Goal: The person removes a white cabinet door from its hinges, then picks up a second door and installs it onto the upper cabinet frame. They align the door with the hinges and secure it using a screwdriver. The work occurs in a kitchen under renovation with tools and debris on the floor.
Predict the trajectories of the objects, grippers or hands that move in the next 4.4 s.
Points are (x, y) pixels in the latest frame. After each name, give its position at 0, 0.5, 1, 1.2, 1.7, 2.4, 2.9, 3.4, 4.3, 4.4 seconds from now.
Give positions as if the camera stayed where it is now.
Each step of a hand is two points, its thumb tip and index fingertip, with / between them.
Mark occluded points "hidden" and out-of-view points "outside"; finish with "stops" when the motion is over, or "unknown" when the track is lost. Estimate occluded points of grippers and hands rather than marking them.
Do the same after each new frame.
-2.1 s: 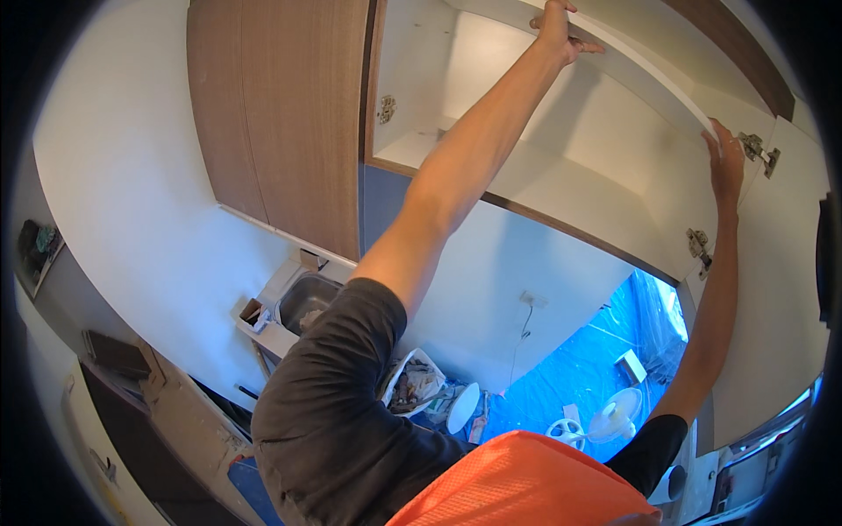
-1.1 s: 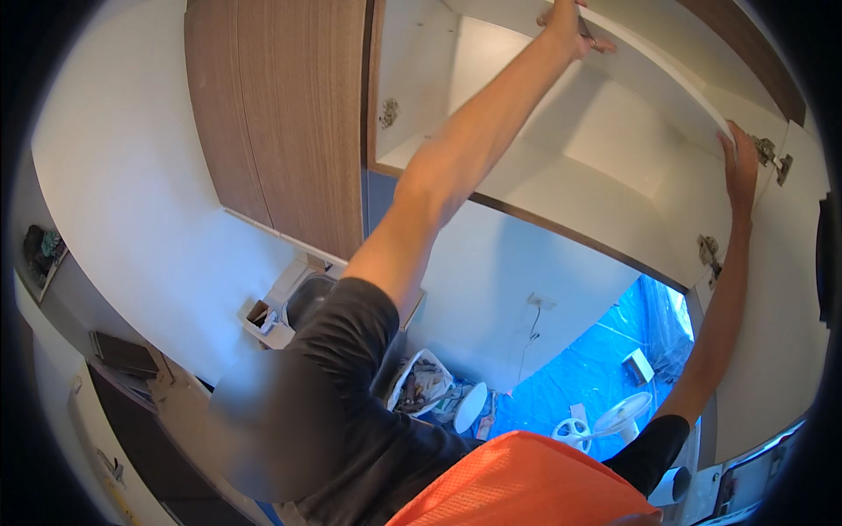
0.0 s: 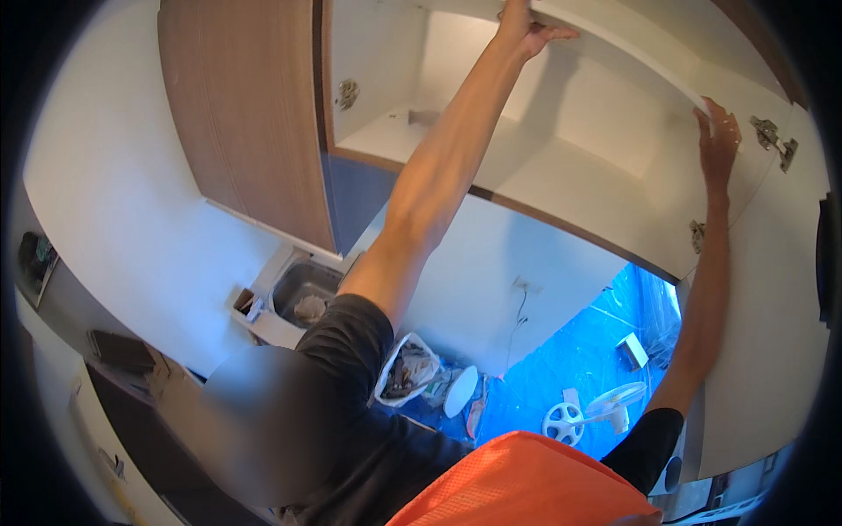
white shelf board: (599, 42) (700, 105) (667, 82) (690, 96) (675, 78) (661, 74) (597, 45) (584, 38) (562, 32) (562, 32)
left hand: outside outside outside outside outside outside (538, 2)/(544, 6) (548, 84)/(520, 59) (82, 146)/(75, 93) (116, 121)/(114, 68)
right hand: (699, 109)/(706, 97) (708, 111)/(715, 101) (700, 109)/(702, 93) (710, 116)/(714, 99) (700, 104)/(705, 86) (700, 104)/(704, 88) (692, 108)/(690, 90) (570, 14)/(575, 5) (443, 9)/(454, 7) (427, 26)/(437, 23)

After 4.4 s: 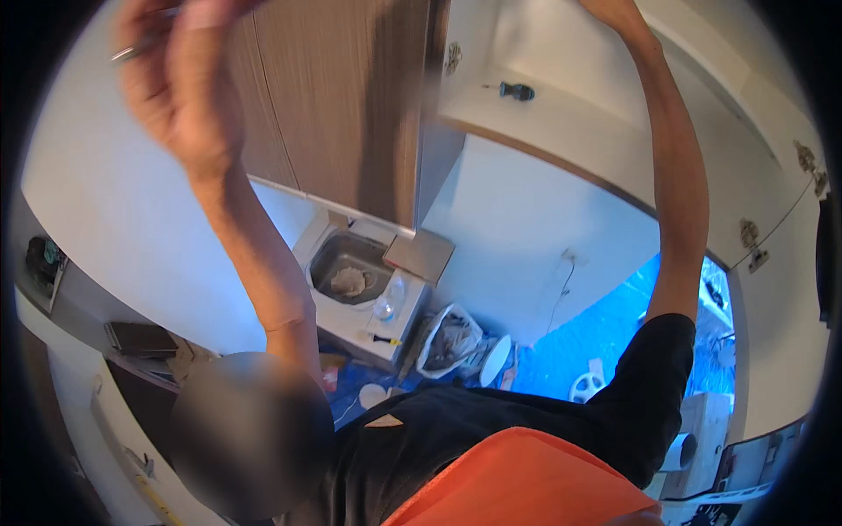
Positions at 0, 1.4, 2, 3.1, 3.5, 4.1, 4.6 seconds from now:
blue and black stubby screwdriver: (514, 91) outside hidden hidden hidden hidden hidden

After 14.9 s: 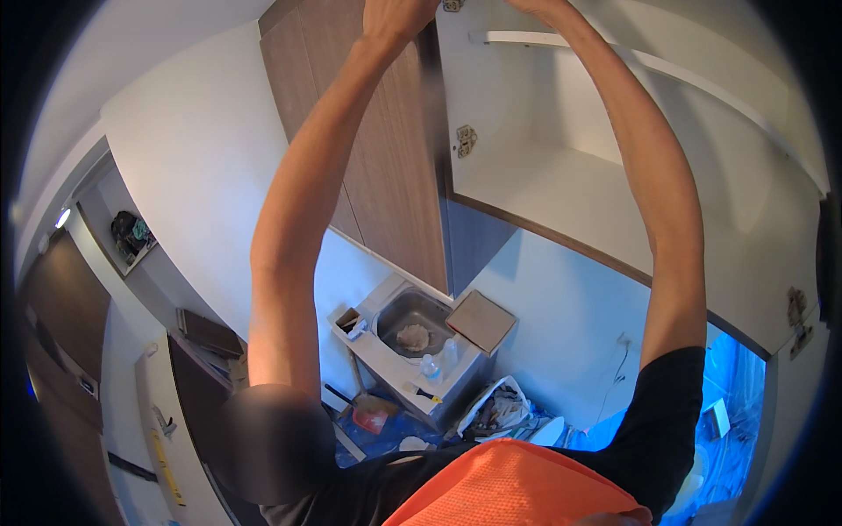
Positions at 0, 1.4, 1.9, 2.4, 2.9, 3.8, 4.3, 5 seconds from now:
left hand: outside outside outside (428, 2)/(417, 1) (461, 30)/(454, 30) stops

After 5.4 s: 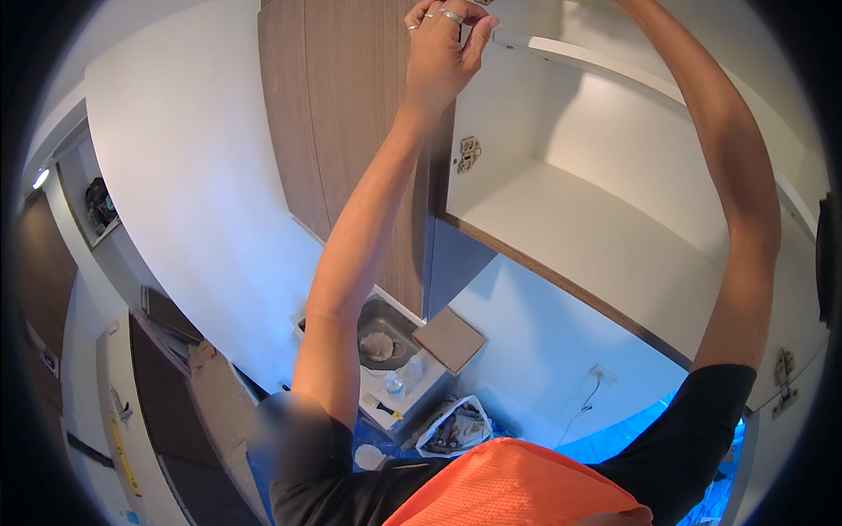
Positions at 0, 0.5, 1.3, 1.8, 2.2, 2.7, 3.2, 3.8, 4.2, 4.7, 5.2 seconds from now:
blue and black stubby screwdriver: hidden hidden hidden hidden hidden (551, 14) (559, 23) (553, 8) outside outside outside
left hand: (488, 21)/(479, 21) (489, 26)/(479, 23) (491, 28)/(481, 25) (490, 29)/(480, 25) (493, 30)/(483, 25) (490, 32)/(480, 27) (492, 32)/(481, 28) (496, 33)/(485, 29) (499, 31)/(486, 27) (496, 37)/(485, 35) (495, 43)/(485, 39)

